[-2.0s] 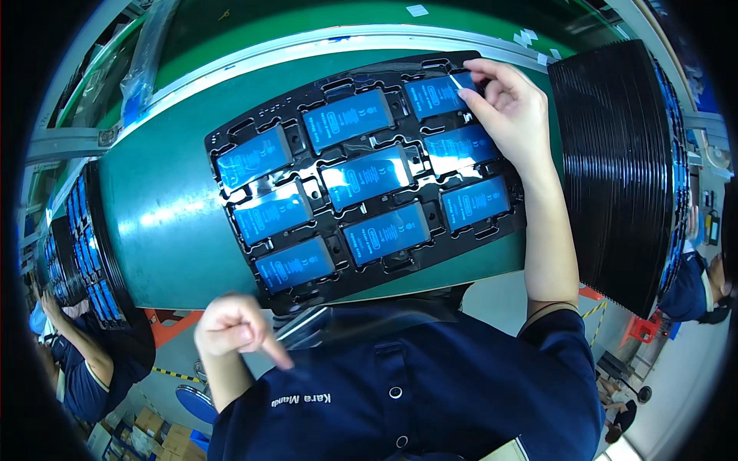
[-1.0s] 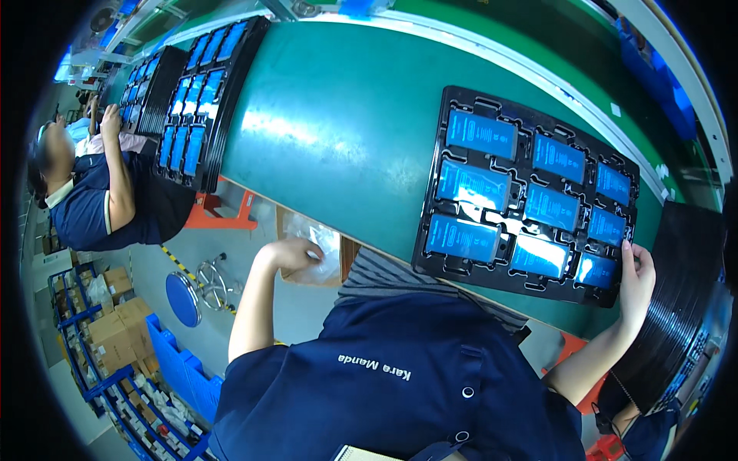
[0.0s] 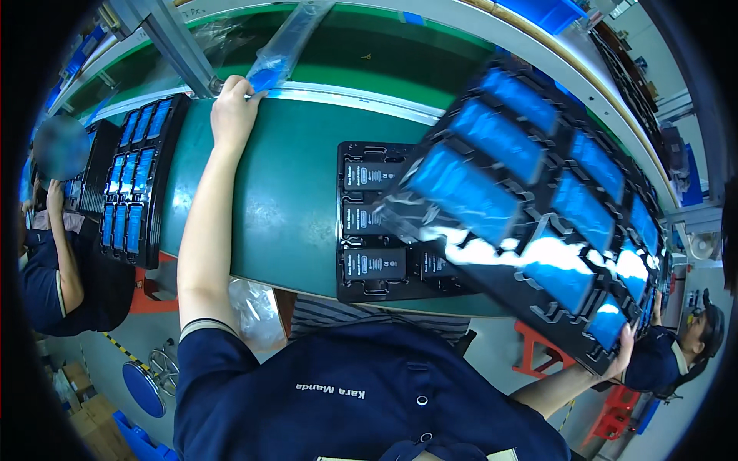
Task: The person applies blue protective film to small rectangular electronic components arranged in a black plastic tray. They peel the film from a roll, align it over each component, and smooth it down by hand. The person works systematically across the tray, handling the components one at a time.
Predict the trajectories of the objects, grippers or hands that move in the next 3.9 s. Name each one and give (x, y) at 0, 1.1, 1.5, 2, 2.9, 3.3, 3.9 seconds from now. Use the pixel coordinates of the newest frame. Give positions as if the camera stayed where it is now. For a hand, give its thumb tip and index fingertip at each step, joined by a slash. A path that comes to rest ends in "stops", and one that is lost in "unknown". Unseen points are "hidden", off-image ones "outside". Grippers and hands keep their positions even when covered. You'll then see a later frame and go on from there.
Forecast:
black plastic tray of blue-filmed batteries: (553, 207) (639, 272) (647, 241) stops
clear backing strip with blue films: (265, 78) (253, 166) (265, 184) (378, 204) (258, 188) (259, 200) (264, 201)
left hand: (261, 93)/(248, 93) (229, 242)/(232, 227) (245, 290)/(245, 267) (354, 298)/(357, 280) (320, 240)/(312, 211) (328, 250)/(327, 216) (345, 262)/(328, 214)
right hand: (625, 331)/(628, 298) (632, 343)/(633, 333) (645, 339)/(650, 347) (378, 287)/(372, 252) (411, 263)/(416, 243) (401, 262)/(406, 248) (398, 262)/(404, 248)

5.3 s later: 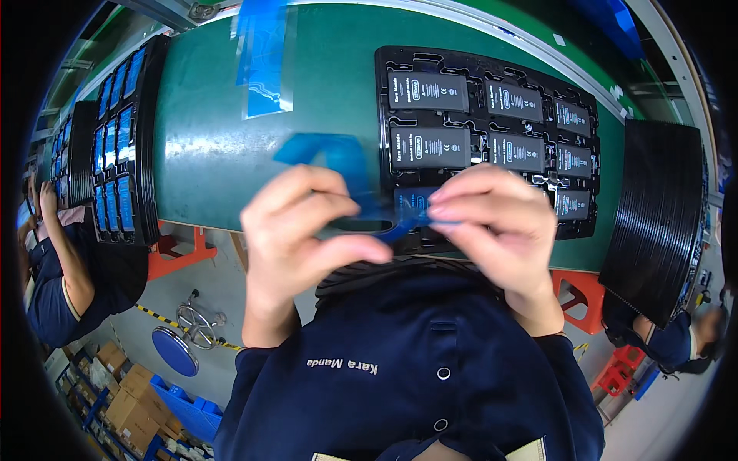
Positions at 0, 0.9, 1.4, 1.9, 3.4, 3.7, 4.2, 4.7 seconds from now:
clear backing strip with blue films: (337, 167) (335, 106) (348, 94) (338, 91) (324, 205) (326, 200) (330, 203) (373, 204)
blue protective film piece: (409, 221) (434, 153) stops
left hand: (368, 248)/(344, 202) (328, 151)/(342, 151) (377, 156)/(362, 155) (371, 150)/(363, 141) (299, 152)/(311, 175) (317, 157)/(311, 178) (329, 166)/(318, 175) (381, 225)/(358, 211)
right hand: (450, 219)/(444, 207) (460, 151)/(465, 125) (459, 153)/(464, 130) (459, 155)/(470, 113) (466, 90)/(468, 71) (465, 90)/(468, 74) (462, 90)/(465, 76) (415, 174)/(396, 119)

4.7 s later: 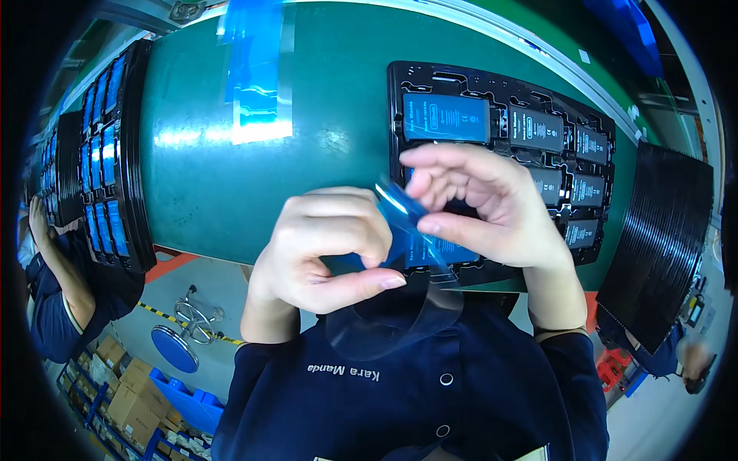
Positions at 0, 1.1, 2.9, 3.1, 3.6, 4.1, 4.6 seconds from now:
clear backing strip with blue films: (386, 254) (359, 239) (378, 272) (407, 332) (275, 273) (285, 272) hidden
clear backing strip with blue films: hidden hidden hidden hidden (253, 89) (253, 89) (258, 53)
blue protective film piece: (404, 219) (408, 251) (531, 130) stops
left hand: (393, 276)/(370, 263) (348, 161)/(349, 161) (330, 176)/(340, 180) (335, 302)/(335, 308) (251, 270)/(252, 272) (278, 300)/(278, 295) (265, 111)/(255, 76)
right hand: (430, 217)/(413, 156) (466, 302)/(468, 291) (545, 132)/(552, 112) (544, 136)/(559, 106) (545, 136)/(554, 112) stops

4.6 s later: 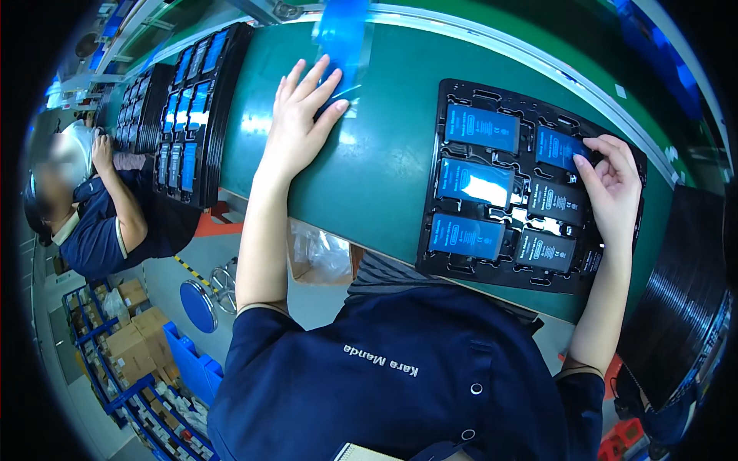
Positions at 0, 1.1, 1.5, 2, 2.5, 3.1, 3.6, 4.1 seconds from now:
clear backing strip with blue films: (344, 58) (515, 118) (515, 100) (512, 109) (482, 127) (485, 141) (487, 143) (489, 149)
blue protective film piece: hidden hidden hidden (577, 179) (593, 219) (556, 201) stops
left hand: (342, 103)/(339, 75) (492, 218)/(522, 198) (512, 174)/(531, 154) (489, 137)/(485, 155) (477, 114)/(471, 131) (485, 128)/(479, 140) (486, 130)/(481, 142) (490, 143)/(482, 148)
right hand: (580, 160)/(587, 142) (523, 203)/(532, 156) (535, 191)/(547, 160) (595, 189)/(600, 177) (610, 202)/(615, 194) (580, 206)/(588, 185) (576, 205)/(584, 185) (573, 205)/(580, 186)

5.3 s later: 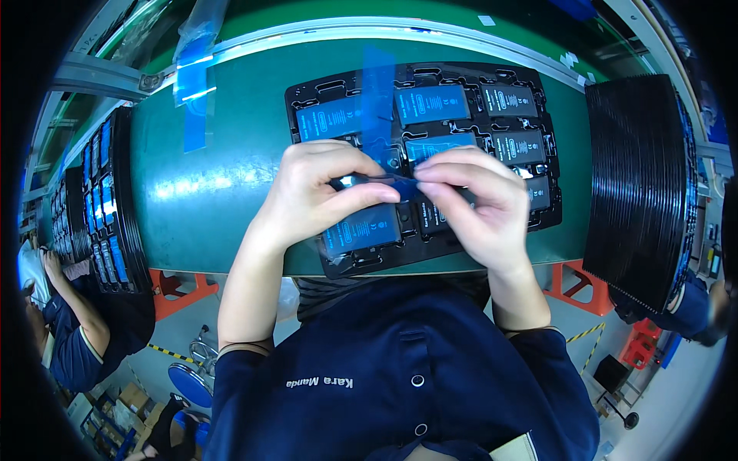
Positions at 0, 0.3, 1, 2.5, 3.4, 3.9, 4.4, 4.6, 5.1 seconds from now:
clear backing strip with blue films: (376, 144) (344, 163) (352, 154) (381, 180) (382, 166) (394, 159) (393, 160) (393, 161) (405, 217)
blue protective film piece: (401, 186) (501, 184) (454, 212) (448, 212) stops
blue protective film piece: hidden hidden hidden (403, 173) (505, 95) (503, 103) (502, 103) (501, 104) (510, 102)
left hand: (377, 171)/(373, 170) (300, 112)/(332, 147) (322, 118)/(340, 150) (395, 191)/(412, 145) (339, 138)/(351, 164) (339, 146)/(345, 164) (344, 151)/(347, 164) (347, 158)/(346, 165) (408, 225)/(395, 210)
right hand: (434, 189)/(431, 176) (530, 192)/(537, 171) (481, 209)/(487, 189) (415, 190)/(414, 159) (531, 98)/(534, 83) (529, 102)/(532, 88) (527, 102)/(530, 89) (525, 103)/(528, 88) (449, 182)/(439, 134)

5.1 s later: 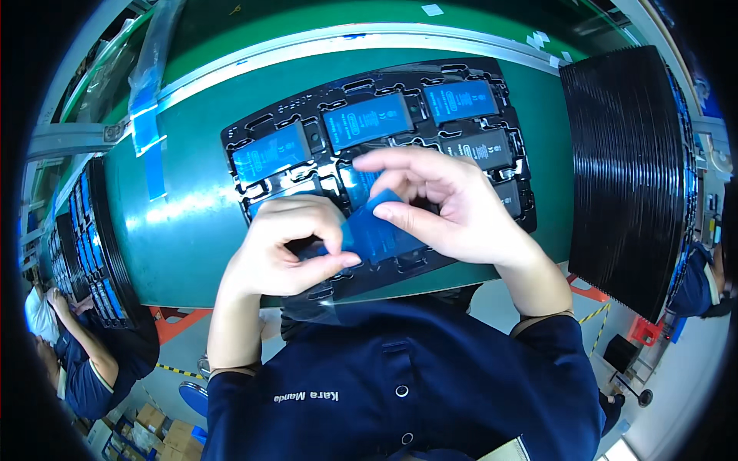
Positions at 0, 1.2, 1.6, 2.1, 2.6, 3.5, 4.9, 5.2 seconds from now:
clear backing strip with blue films: (340, 254) (331, 271) (361, 257) (376, 250) (377, 251) (252, 314) (230, 328) hidden
clear backing strip with blue films: (155, 173) (155, 173) (155, 173) (155, 173) (155, 173) (155, 173) (163, 175) (274, 144)
blue protective film piece: (375, 227) (359, 272) (488, 148) (479, 154) (476, 155) (478, 151) stops
left hand: (350, 257)/(332, 246) (321, 200)/(318, 201) (317, 197)/(316, 204) (317, 198)/(316, 205) (318, 200)/(318, 204) (241, 343)/(241, 339) (195, 210)/(179, 195) (309, 246)/(298, 227)
right hand: (386, 210)/(367, 160) (403, 298)/(402, 291) (513, 149)/(516, 129) (503, 148)/(505, 130) (500, 149)/(502, 131) (502, 146)/(504, 117) (512, 131)/(515, 121) (406, 216)/(406, 184)

